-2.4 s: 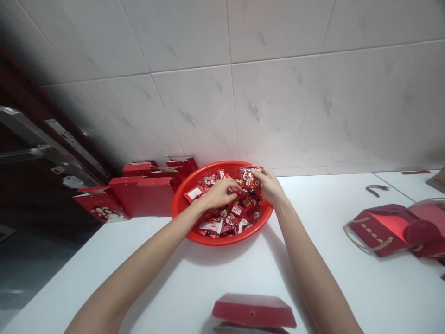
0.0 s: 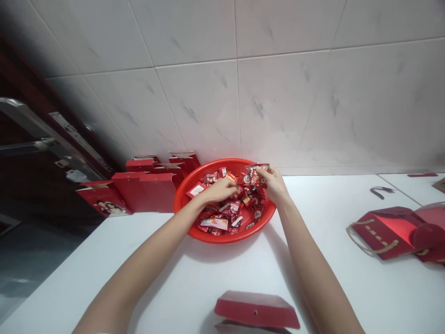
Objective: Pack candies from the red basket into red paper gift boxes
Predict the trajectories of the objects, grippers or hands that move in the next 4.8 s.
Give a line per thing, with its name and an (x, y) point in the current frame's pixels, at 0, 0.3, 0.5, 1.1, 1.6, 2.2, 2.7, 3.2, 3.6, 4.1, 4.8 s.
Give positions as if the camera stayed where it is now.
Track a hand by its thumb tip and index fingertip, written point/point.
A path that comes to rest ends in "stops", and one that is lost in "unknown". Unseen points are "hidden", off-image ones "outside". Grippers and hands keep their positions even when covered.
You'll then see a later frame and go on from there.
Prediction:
handful of red wrapped candies: (255, 176) (255, 176) (255, 176) (256, 177) (255, 176) (255, 177) (255, 177) (253, 178) (253, 179) (261, 211) (285, 242)
left hand: (234, 193)/(237, 196) (233, 220)/(237, 211) (234, 199)/(233, 198) (218, 213)/(212, 216) (224, 186)/(217, 193) (220, 203)/(224, 206) (218, 213)/(214, 215) (224, 184)/(216, 187) (225, 186)/(225, 180) (230, 214)/(224, 198) (229, 304)/(222, 294)
right hand: (253, 166)/(255, 168) (253, 166)/(255, 168) (253, 166)/(254, 169) (253, 167)/(254, 168) (253, 167)/(253, 168) (253, 167)/(254, 168) (253, 167)/(253, 168) (250, 168)/(251, 169) (254, 169)/(254, 169) (259, 205)/(257, 192) (283, 232)/(277, 207)

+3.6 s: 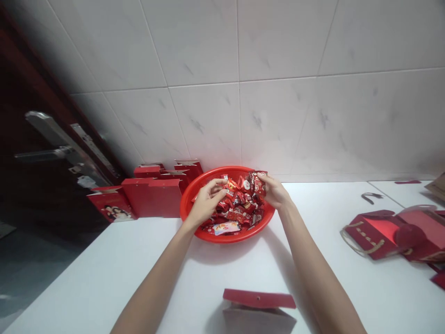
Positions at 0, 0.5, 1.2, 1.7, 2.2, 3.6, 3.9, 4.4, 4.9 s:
red gift box with gold characters: (259, 314) (259, 314) (259, 314) (262, 305) (269, 309) (267, 312) (268, 311) (270, 314) (247, 256)
handful of red wrapped candies: (254, 184) (262, 208) (281, 229) (291, 242) (272, 314) outside (271, 333) hidden hidden
left hand: (229, 190)/(228, 185) (236, 211)/(229, 199) (238, 282)/(230, 278) (259, 286)/(263, 282) outside/(272, 289) outside/(265, 303) outside/(270, 303) outside/(280, 306) (239, 248)/(244, 239)
right hand: (254, 174)/(254, 175) (260, 201)/(258, 193) (279, 219)/(274, 203) (293, 241)/(282, 214) (272, 316)/(260, 314) (273, 326)/(249, 332) (280, 317)/(258, 314) (304, 321)/(277, 280) (281, 266)/(261, 218)

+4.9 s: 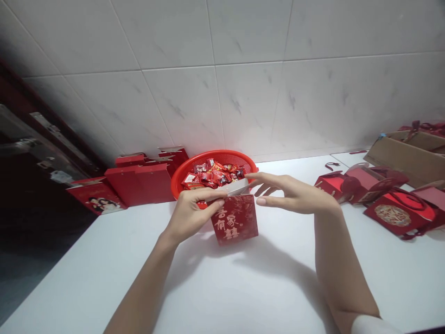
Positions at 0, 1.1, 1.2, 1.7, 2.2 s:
left hand: (226, 202)/(229, 197) (232, 211)/(232, 193) (233, 212)/(233, 199) (233, 209)/(238, 199) (231, 204)/(233, 206)
right hand: (255, 203)/(241, 179) (246, 203)/(239, 196) (246, 202)/(239, 196) (244, 196)/(252, 205) (243, 204)/(253, 209)

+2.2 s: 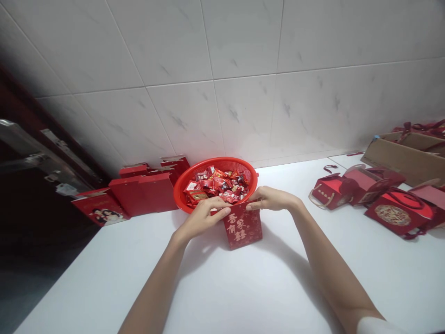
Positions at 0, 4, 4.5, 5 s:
red gift box with gold characters: (243, 225) hidden (341, 202) (341, 202)
red gift box with couple picture: (101, 208) (201, 235) (235, 246) (232, 250)
left hand: (232, 209)/(235, 212) (197, 203)/(201, 203) (237, 229)/(242, 220) (224, 179)/(230, 181)

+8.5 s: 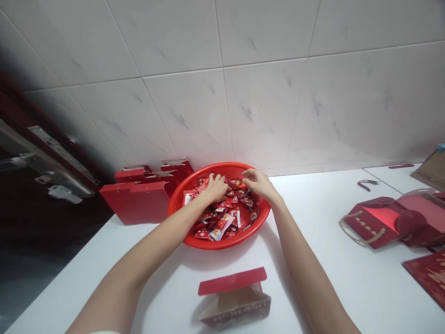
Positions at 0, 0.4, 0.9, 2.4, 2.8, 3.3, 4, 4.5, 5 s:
handful of red wrapped candies: hidden (235, 177) (242, 172) (253, 169) (252, 172) (244, 172) (248, 172) (248, 167) (237, 172)
left hand: (225, 197)/(229, 193) (236, 182)/(233, 182) (246, 182)/(245, 171) (246, 196)/(251, 197) (245, 184)/(248, 186) (239, 171)/(242, 172) (225, 197)/(229, 197) (240, 198)/(240, 196) (236, 169)/(239, 167)
right hand: (243, 180)/(239, 177) (246, 176)/(241, 172) (243, 168)/(246, 174) (248, 164)/(249, 166) (249, 162)/(249, 167) (238, 177)/(242, 170) (246, 178)/(246, 171) (247, 166)/(248, 168) (238, 173)/(239, 171)

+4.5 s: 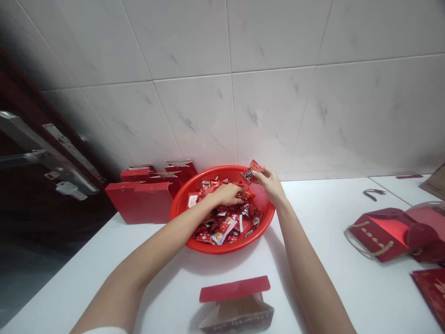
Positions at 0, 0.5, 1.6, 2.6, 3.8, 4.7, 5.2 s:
handful of red wrapped candies: (252, 172) (241, 176) (249, 177) (253, 178) stops
left hand: (242, 202)/(242, 200) (240, 173)/(243, 171) (236, 177)/(234, 178) (221, 204)/(217, 196) (218, 209)/(216, 196) (223, 191)/(229, 192) (215, 191)/(223, 188)
right hand: (251, 170)/(252, 172) (242, 177)/(243, 174) (252, 169)/(252, 173) (252, 161)/(252, 171) (245, 176)/(248, 175) stops

